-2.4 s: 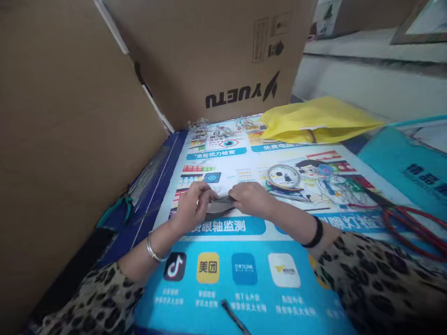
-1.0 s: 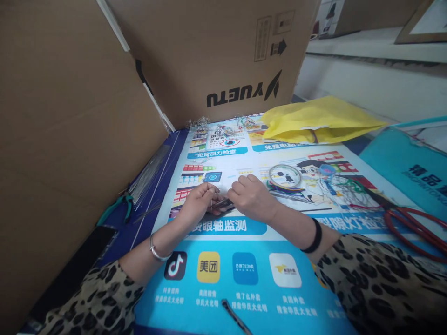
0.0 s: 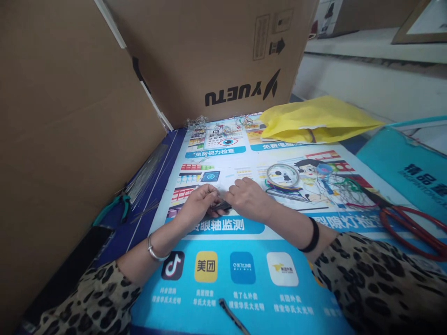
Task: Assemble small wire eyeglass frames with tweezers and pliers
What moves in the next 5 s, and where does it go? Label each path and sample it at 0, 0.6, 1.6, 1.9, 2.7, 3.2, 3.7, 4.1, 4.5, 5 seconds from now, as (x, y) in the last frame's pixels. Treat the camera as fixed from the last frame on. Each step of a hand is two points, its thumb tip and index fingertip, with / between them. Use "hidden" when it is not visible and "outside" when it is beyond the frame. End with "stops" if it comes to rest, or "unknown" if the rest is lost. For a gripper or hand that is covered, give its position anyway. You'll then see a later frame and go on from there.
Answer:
black needle-nose pliers: (223, 205) (225, 205) (228, 194) (233, 186) (229, 193) (224, 201) (228, 196) (228, 197) stops
small silver wire frame: (219, 198) (222, 199) (215, 192) (214, 190) (213, 191) (216, 193) stops
left hand: (222, 192)/(218, 195) (224, 197)/(223, 198) (213, 187)/(212, 189) (210, 186)/(211, 188) (211, 184)/(207, 189) (211, 187)/(209, 192) stops
right hand: (230, 197)/(232, 200) (231, 197)/(232, 200) (231, 195)/(229, 191) (231, 188)/(230, 183) (235, 191)/(235, 190) (230, 199)/(230, 198) (233, 196)/(235, 195) (232, 198)/(234, 195) stops

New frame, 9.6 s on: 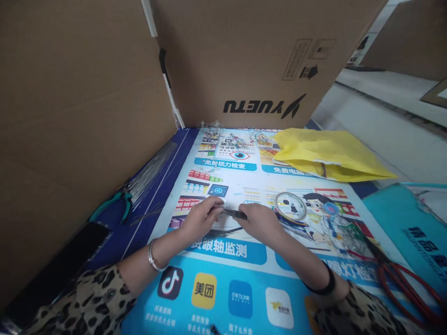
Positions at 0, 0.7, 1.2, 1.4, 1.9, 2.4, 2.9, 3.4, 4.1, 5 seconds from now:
black needle-nose pliers: (237, 214) (239, 217) (242, 214) (242, 214) (238, 220) (246, 207) (239, 199) (242, 204) stops
small silver wire frame: (223, 212) (224, 210) (225, 208) (225, 209) (226, 211) (213, 188) (216, 201) (218, 203) (220, 208) (220, 212)
left hand: (219, 209)/(223, 205) (225, 215)/(217, 208) (224, 210)/(217, 206) (224, 211)/(218, 207) (232, 219)/(223, 213) (208, 182)/(205, 183) (214, 195)/(213, 193) (214, 196)/(214, 196) (214, 203)/(219, 200) (213, 209)/(213, 209)
right hand: (236, 217)/(242, 217) (233, 217)/(241, 223) (238, 216)/(243, 221) (236, 217)/(243, 223) (237, 222)/(237, 224) (240, 206)/(242, 213) (234, 199)/(236, 204) (238, 203)/(237, 205) stops

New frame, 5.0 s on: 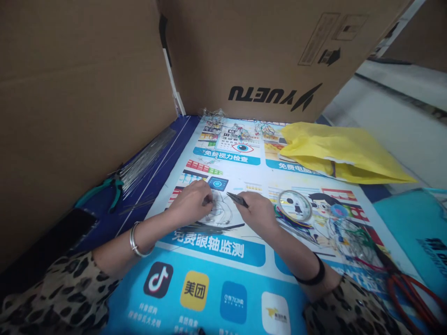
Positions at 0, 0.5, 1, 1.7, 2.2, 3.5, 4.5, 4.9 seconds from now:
small silver wire frame: (218, 207) (220, 206) (220, 204) (221, 203) (222, 203) (224, 205) (226, 209) (227, 210)
left hand: (210, 203)/(210, 203) (213, 203)/(212, 204) (217, 202)/(213, 201) (222, 199)/(215, 197) (222, 199)/(215, 197) (222, 201)/(223, 201) (224, 206)/(222, 214) (226, 209)/(222, 219)

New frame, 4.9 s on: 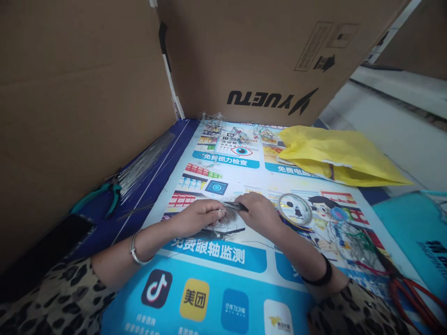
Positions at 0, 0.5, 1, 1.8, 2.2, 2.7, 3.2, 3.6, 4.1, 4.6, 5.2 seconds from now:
black needle-nose pliers: (237, 207) (246, 196) (244, 200) (223, 193) (210, 180) (228, 185) (232, 203) (233, 205) (234, 198) (210, 243) (181, 263)
small silver wire frame: (227, 215) (221, 207) (221, 207) (198, 186) (188, 180) (189, 179) (211, 202) (213, 205) (212, 202) (201, 198) (206, 203)
left hand: (226, 213)/(222, 223) (216, 199)/(220, 205) (217, 199)/(218, 205) (190, 176)/(194, 183) (178, 165)/(181, 174) (177, 166)/(180, 172) (210, 189)/(207, 199) (212, 192)/(209, 202) (211, 189)/(207, 198) (201, 181)/(201, 189) (204, 185)/(206, 192)
right hand: (241, 209)/(235, 207) (242, 199)/(241, 198) (243, 202)/(240, 202) (228, 193)/(230, 194) (218, 179)/(219, 182) (238, 184)/(237, 186) (234, 205)/(225, 203) (232, 207)/(221, 205) (228, 201)/(225, 200) (208, 247)/(216, 241) (188, 254)/(192, 254)

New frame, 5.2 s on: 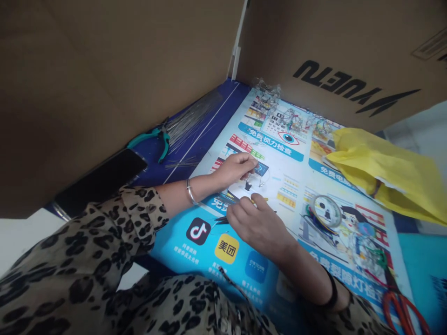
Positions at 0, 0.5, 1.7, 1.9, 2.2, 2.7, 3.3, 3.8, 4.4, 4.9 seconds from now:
black needle-nose pliers: (223, 221) (270, 188) (271, 184) (270, 185) (269, 185) (267, 180) (269, 177) (283, 177) (275, 177) (276, 178)
small silver wire frame: (254, 179) (258, 181) (262, 186) (263, 186) (262, 187) (261, 179) (265, 184) (259, 185) stops
left hand: (258, 162)/(257, 169) (262, 165)/(258, 172) (268, 180)/(262, 185) (267, 182)/(263, 186) (265, 183)/(258, 189) (261, 169)/(258, 175) (267, 175)/(261, 184) (260, 174)/(256, 181) (259, 172)/(255, 178) (259, 173)/(252, 180)
right hand: (233, 216)/(232, 217) (268, 188)/(262, 184) (263, 185)/(257, 183) (263, 187)/(258, 187) (262, 186)/(257, 186) (276, 181)/(270, 178) (277, 181)/(272, 175) (280, 180)/(285, 180) (277, 183)/(283, 181) (278, 185)/(285, 184)

